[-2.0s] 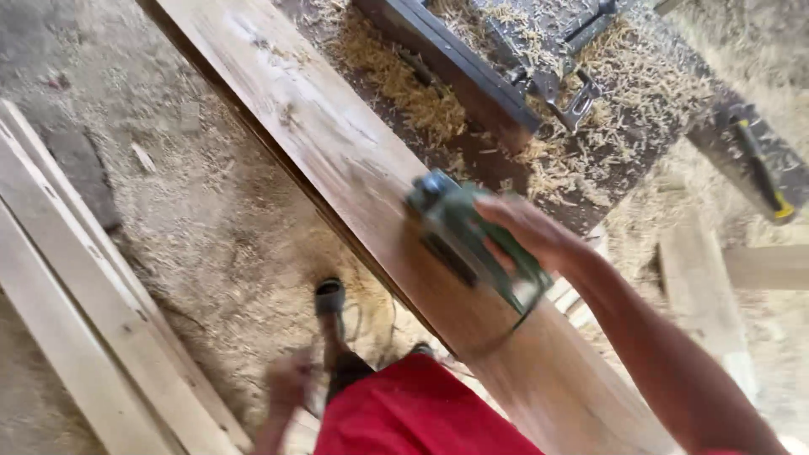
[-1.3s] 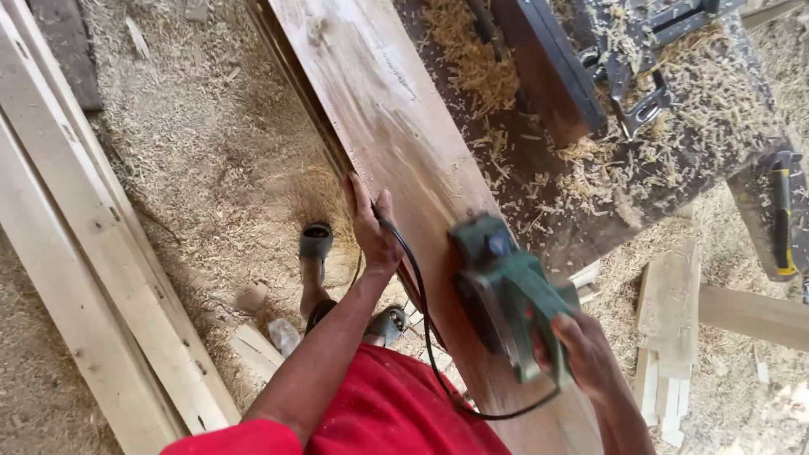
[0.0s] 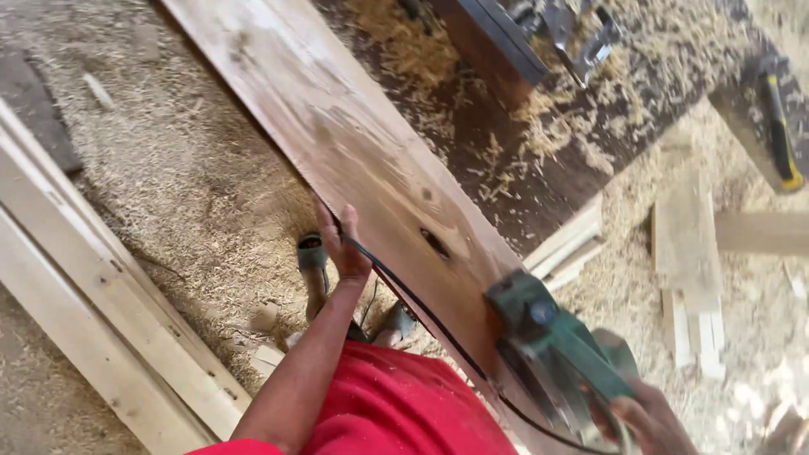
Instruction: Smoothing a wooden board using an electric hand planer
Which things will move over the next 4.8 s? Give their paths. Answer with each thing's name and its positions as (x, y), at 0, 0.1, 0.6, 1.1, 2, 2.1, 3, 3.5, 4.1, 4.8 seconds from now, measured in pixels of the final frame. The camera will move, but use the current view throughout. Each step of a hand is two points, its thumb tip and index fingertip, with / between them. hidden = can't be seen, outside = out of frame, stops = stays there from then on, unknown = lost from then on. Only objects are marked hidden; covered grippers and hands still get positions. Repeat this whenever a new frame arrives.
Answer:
green electric hand planer: (562, 360) (545, 336) (410, 140) (335, 42) (601, 354) (585, 325) outside (519, 248) (406, 115) (316, 6)
black power cord: (442, 331) (437, 333) (451, 351) (407, 270) (474, 331) (467, 327) (401, 215) (408, 266) (446, 301) (355, 208)
left hand: (348, 211)/(317, 197) (346, 212)/(313, 199) (357, 220)/(325, 205) (251, 274)/(257, 250) (396, 214)/(340, 175) (397, 213)/(340, 174) (304, 217)/(285, 195) (281, 165)/(258, 147) (374, 179)/(333, 146) (213, 180)/(215, 171)
right hand: (615, 388)/(581, 392) (600, 375)/(570, 368) (421, 121)/(438, 181) outside/(323, 14) (652, 390)/(624, 405) (633, 359)/(601, 367) outside (560, 267)/(538, 282) (426, 105)/(437, 142) outside

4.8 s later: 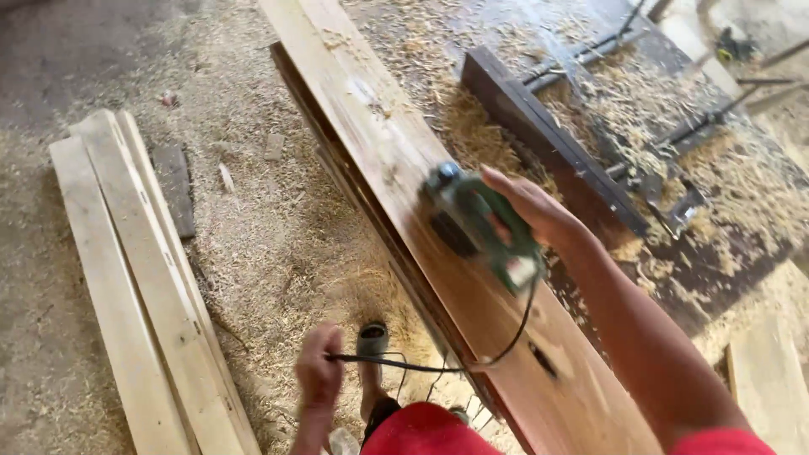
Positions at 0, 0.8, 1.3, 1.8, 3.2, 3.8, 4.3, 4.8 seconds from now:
green electric hand planer: (480, 225) hidden hidden hidden (526, 371) (470, 306) (436, 267) (323, 113)
long wide wooden board: (423, 209) (483, 277) (517, 341) (489, 301) (451, 250) stops
black power cord: (449, 369) outside stops
left hand: (342, 331)/(340, 317) (562, 382)/(582, 338) outside (503, 265)/(482, 239) (362, 193)/(356, 186) (366, 156)/(343, 141) (366, 151)/(346, 125) (268, 123)/(264, 114)

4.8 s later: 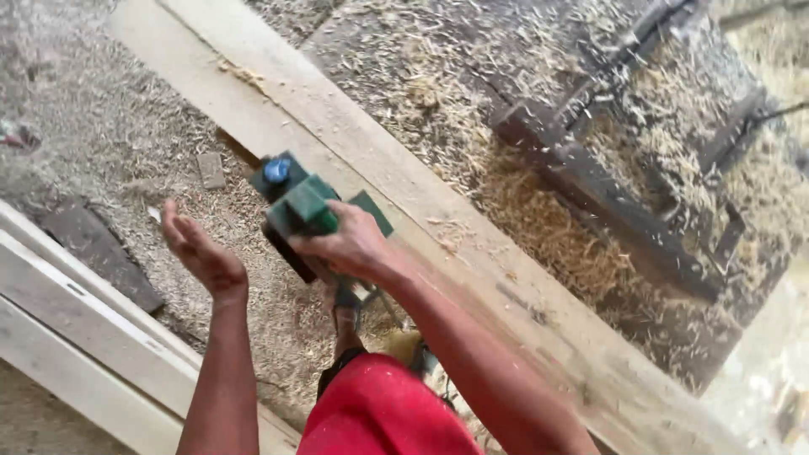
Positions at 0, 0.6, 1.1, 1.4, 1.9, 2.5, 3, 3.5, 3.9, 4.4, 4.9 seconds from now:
green electric hand planer: (310, 215) outside (582, 401) (489, 295) (502, 256) (808, 372) (666, 433) (539, 291) (358, 130) (395, 179) (586, 365)
black power cord: outside outside outside outside outside (481, 330) (561, 434) (472, 363) (410, 268) (313, 293) (472, 356)
left hand: (200, 211)/(182, 193) (304, 186)/(268, 181) (286, 211)/(260, 203) (311, 218)/(285, 207) (367, 255)/(343, 241) (412, 353)/(403, 340) (500, 372)/(487, 370) (397, 311)/(408, 328) (305, 273)/(339, 282) (107, 328)/(127, 302) (419, 289)/(414, 286)
right hand: (288, 252)/(309, 219) outside outside/(598, 442) (491, 340)/(494, 317) (498, 244)/(509, 244) (797, 420)/outside outside (553, 338)/(560, 322) (357, 150)/(358, 134) (396, 203)/(397, 187) (604, 405)/(609, 395)

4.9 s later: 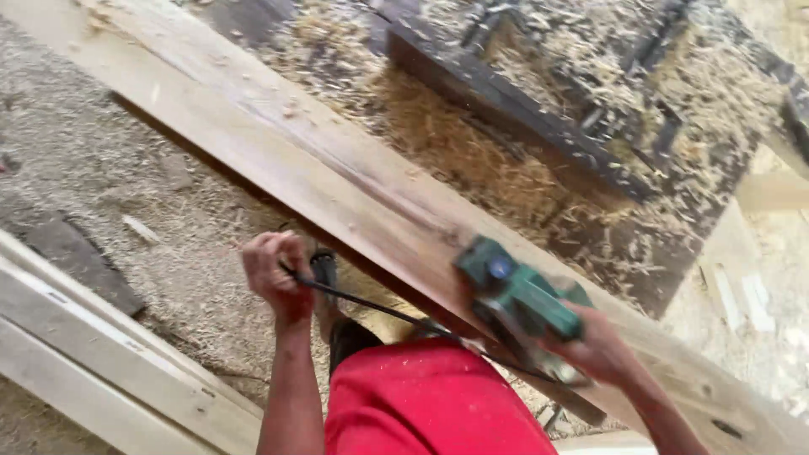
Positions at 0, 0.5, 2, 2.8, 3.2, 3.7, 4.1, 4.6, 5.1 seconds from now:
green electric hand planer: (521, 306) (659, 372) (385, 161) (473, 201) (154, 42) (163, 49) (433, 234) (623, 330) (511, 280)
black power cord: (411, 321) (492, 357) (329, 355) (380, 260) (270, 193) (261, 272) (241, 358) (357, 265) (361, 233)
left hand: (290, 238)/(289, 237) (281, 235)/(257, 229) (90, 412)/(110, 374) (324, 189)/(298, 177) (304, 207)/(274, 178) (126, 265)/(133, 244) (84, 381)/(66, 369) (237, 218)/(205, 183) (224, 155)/(189, 123)
right hand: (543, 345)/(549, 333) (692, 413)/(692, 400) (406, 178)/(407, 171) (498, 230)/(509, 222) (169, 52)/(182, 57) (175, 54)/(184, 52) (450, 253)/(463, 247) (662, 359)/(659, 351) (548, 323)/(548, 314)

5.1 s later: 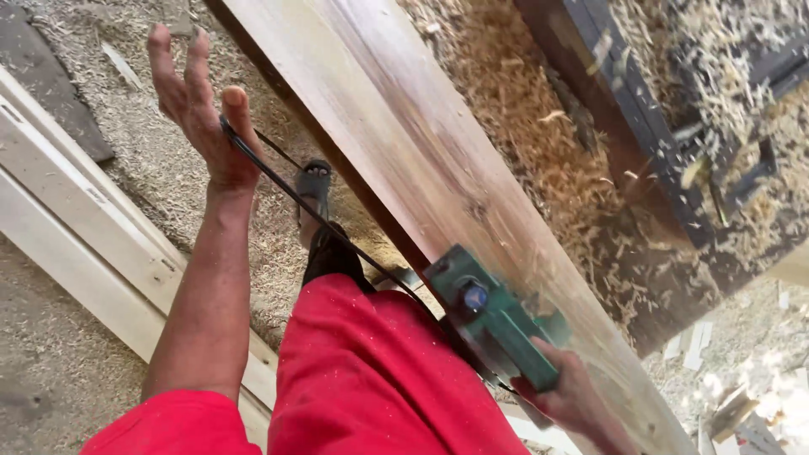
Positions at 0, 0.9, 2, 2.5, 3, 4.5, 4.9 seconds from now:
green electric hand planer: (493, 322) outside (474, 196) (332, 12) outside (551, 258) (486, 106)
black power cord: (354, 249) (144, 38) (312, 148) (289, 90) (199, 26) (312, 146) (317, 113)
left hand: (230, 89)/(199, 30) (43, 8)/outside outside outside outside outside outside
right hand: (511, 380)/(516, 373) (216, 23)/(238, 12) (479, 249)/(488, 232) (335, 67)/(346, 41) outside (545, 302)/(558, 307) (496, 147)/(506, 140)

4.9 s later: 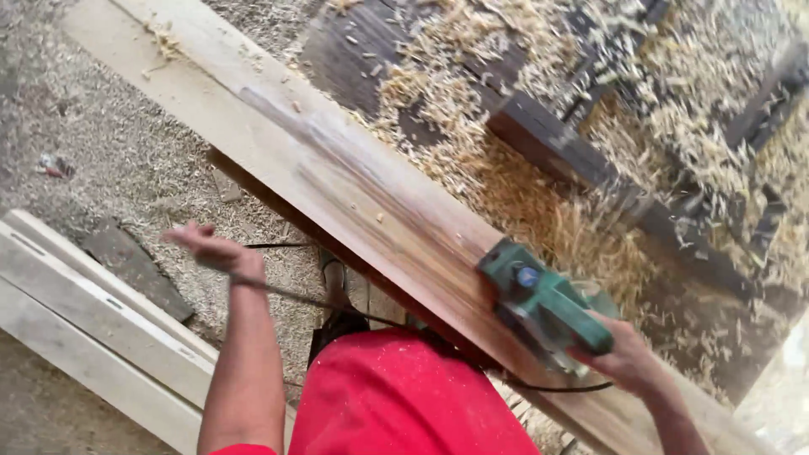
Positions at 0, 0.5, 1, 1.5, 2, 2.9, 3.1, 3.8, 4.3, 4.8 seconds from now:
green electric hand planer: (546, 310) (423, 192) (217, 63) (566, 305) (533, 276) outside (251, 5) (454, 171) (451, 190) (445, 186)
black power cord: (392, 324) (370, 286) (386, 236) (370, 276) (384, 296) (362, 200) (417, 206) (359, 235) stops
clump of wood shavings: hidden hidden hidden hidden hidden hidden hidden (418, 151) (403, 146) (389, 141)
left hand: (174, 235)/(209, 235) (311, 189)/(274, 176) (303, 185)/(268, 173) (309, 184)/(275, 175) (305, 187)/(275, 177) (291, 163)/(266, 151) (281, 172)/(258, 156) (390, 148)/(386, 148) (405, 162)/(404, 156) (368, 112)/(354, 140)
right hand: (567, 353)/(573, 342) (442, 233)/(449, 223) (220, 76)/(239, 78) (584, 353)/(602, 353) (555, 318)/(568, 314) outside (239, 14)/outside (408, 218)/(408, 206) (401, 223)/(401, 209) (402, 223)/(397, 210)

